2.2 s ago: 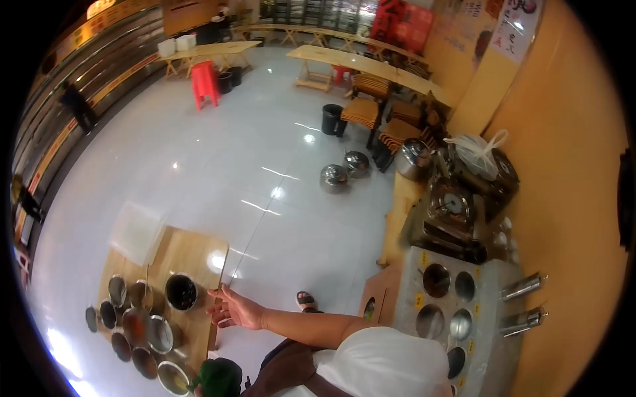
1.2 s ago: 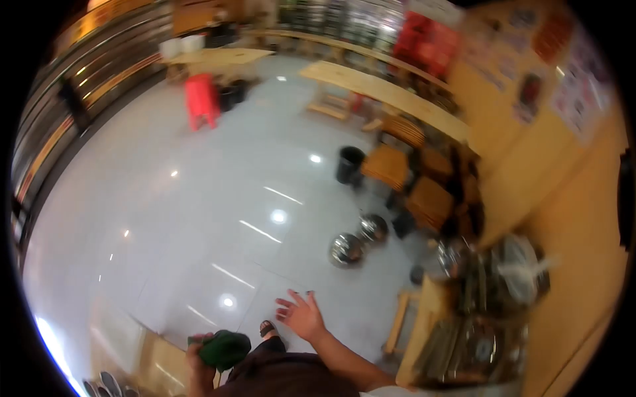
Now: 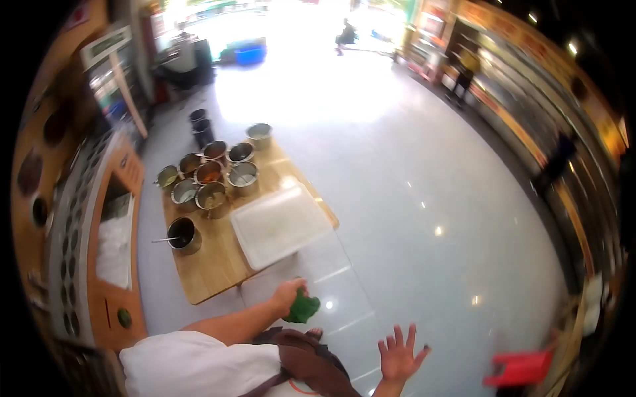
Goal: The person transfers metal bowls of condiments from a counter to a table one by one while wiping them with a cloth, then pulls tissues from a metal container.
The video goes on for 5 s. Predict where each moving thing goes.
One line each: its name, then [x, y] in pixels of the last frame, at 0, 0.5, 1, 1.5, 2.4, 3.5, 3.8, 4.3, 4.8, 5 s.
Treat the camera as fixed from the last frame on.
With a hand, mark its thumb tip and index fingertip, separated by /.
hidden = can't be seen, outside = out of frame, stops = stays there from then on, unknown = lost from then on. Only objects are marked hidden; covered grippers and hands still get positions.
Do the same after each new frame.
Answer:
dark green cloth: [301, 308] [354, 228] [365, 167] [363, 98] [334, 87] hidden hidden hidden hidden [360, 43]
left hand: [304, 279]/[305, 288] [347, 207]/[351, 213] [353, 155]/[354, 158] [357, 91]/[357, 94] [328, 84]/[328, 84] [329, 67]/[328, 68] [330, 58]/[329, 60] [346, 48]/[345, 49] [351, 50]/[350, 51] [361, 43]/[359, 43]
right hand: [430, 346]/[414, 324] [459, 223]/[443, 214] [431, 132]/[419, 130] [418, 100]/[408, 99] [377, 57]/[369, 57] [374, 40]/[368, 39] [378, 39]/[373, 39] [386, 39]/[381, 39] [390, 37]/[387, 37] [397, 38]/[394, 39]

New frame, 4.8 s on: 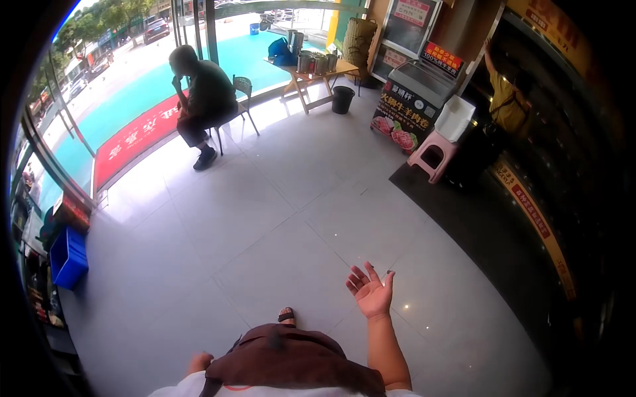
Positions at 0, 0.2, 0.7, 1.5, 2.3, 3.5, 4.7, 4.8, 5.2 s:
dark green cloth: hidden [224, 290] [262, 195] [282, 93] [308, 63] [311, 69] [307, 60] [306, 65] [306, 57]
white tissue: hidden hidden hidden hidden [308, 49] hidden [336, 50] stops
left hand: [213, 363]/[211, 359] [228, 277]/[222, 278] [264, 184]/[258, 187] [278, 89]/[275, 91] [303, 62]/[302, 63] [306, 68]/[306, 68] [309, 57]/[307, 59] [308, 61]/[306, 64] [306, 53]/[305, 55]
right hand: [396, 273]/[366, 266] [424, 227]/[399, 219] [391, 104]/[376, 107] [346, 49]/[340, 54] [318, 45]/[315, 49] [301, 52]/[300, 53] [349, 39]/[347, 44] stops

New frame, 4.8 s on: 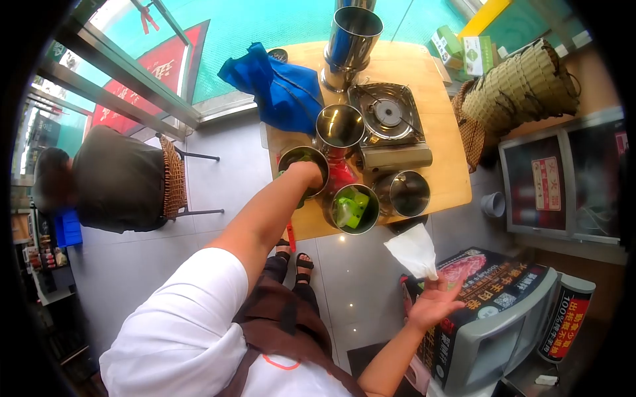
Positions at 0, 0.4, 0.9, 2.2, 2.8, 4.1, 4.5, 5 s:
dark green cloth: [299, 200] [299, 193] [235, 234] hidden hidden [82, 355] [85, 366] [83, 369]
lime green tissue pack: [303, 158] [315, 177] [262, 188] [143, 375] [114, 356] [86, 357] [82, 359] [80, 363]
white tissue: [413, 251] [398, 255] [344, 235] [128, 376] [112, 359] [84, 359] [81, 362] [80, 366]
left hand: [316, 186]/[313, 181] [313, 168]/[308, 166] [236, 196]/[229, 183] [136, 378]/[134, 373] [112, 360]/[110, 358] [84, 360]/[84, 356] [81, 362]/[81, 359] [79, 366]/[79, 364]
right hand: [466, 308]/[464, 272] [455, 309]/[454, 274] [426, 274]/[422, 225] [124, 377]/[120, 361] [107, 362]/[113, 357] [79, 351]/[76, 354] [79, 354]/[80, 362] [75, 358]/[78, 364]

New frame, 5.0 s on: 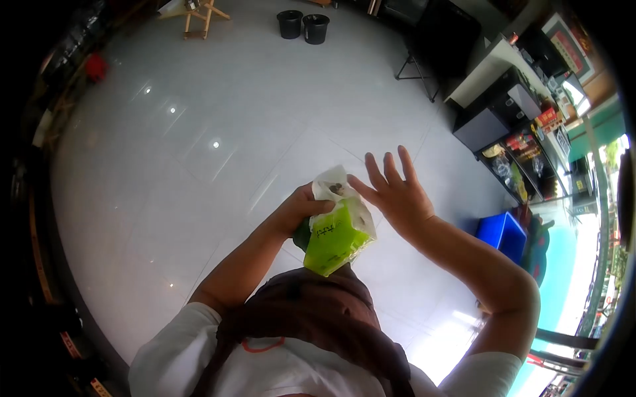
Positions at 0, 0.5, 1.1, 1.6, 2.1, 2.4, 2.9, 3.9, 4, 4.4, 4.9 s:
dark green cloth: [301, 234] [312, 61] [295, 3] outside outside outside outside outside outside outside outside
lime green tissue pack: [337, 235] [335, 63] [308, 3] outside outside outside outside outside stops
white tissue: [332, 185] [328, 41] outside outside outside outside hidden hidden hidden hidden hidden
left hand: [333, 206]/[344, 188] [332, 42]/[336, 49] outside/[316, 1] outside outside outside outside outside outside outside outside
right hand: [385, 195]/[353, 174] [346, 55]/[333, 34] outside outside outside outside outside outside outside outside outside

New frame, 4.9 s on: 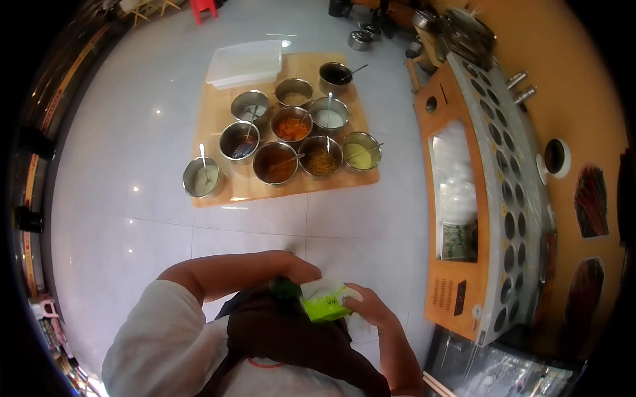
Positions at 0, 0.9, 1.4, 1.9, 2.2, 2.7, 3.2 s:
dark green cloth: [284, 289] [401, 240] [446, 215] [457, 187] [465, 153] [444, 98] [376, 42]
lime green tissue pack: [326, 303] [361, 281] [452, 260] [411, 149] stops
white tissue: [350, 295] [385, 309] [453, 246] [491, 196] [475, 142] [440, 81] [395, 42]
left hand: [314, 296]/[316, 294] [338, 281]/[346, 281] [454, 244]/[452, 239] [474, 176]/[467, 177] [476, 135]/[471, 137] [444, 83]/[441, 85] [358, 28]/[361, 31]
right hand: [344, 298]/[340, 286] [382, 284]/[373, 282] [459, 270]/[459, 261] [494, 197]/[491, 188] [478, 131]/[476, 127] [441, 79]/[431, 76] [397, 40]/[390, 41]

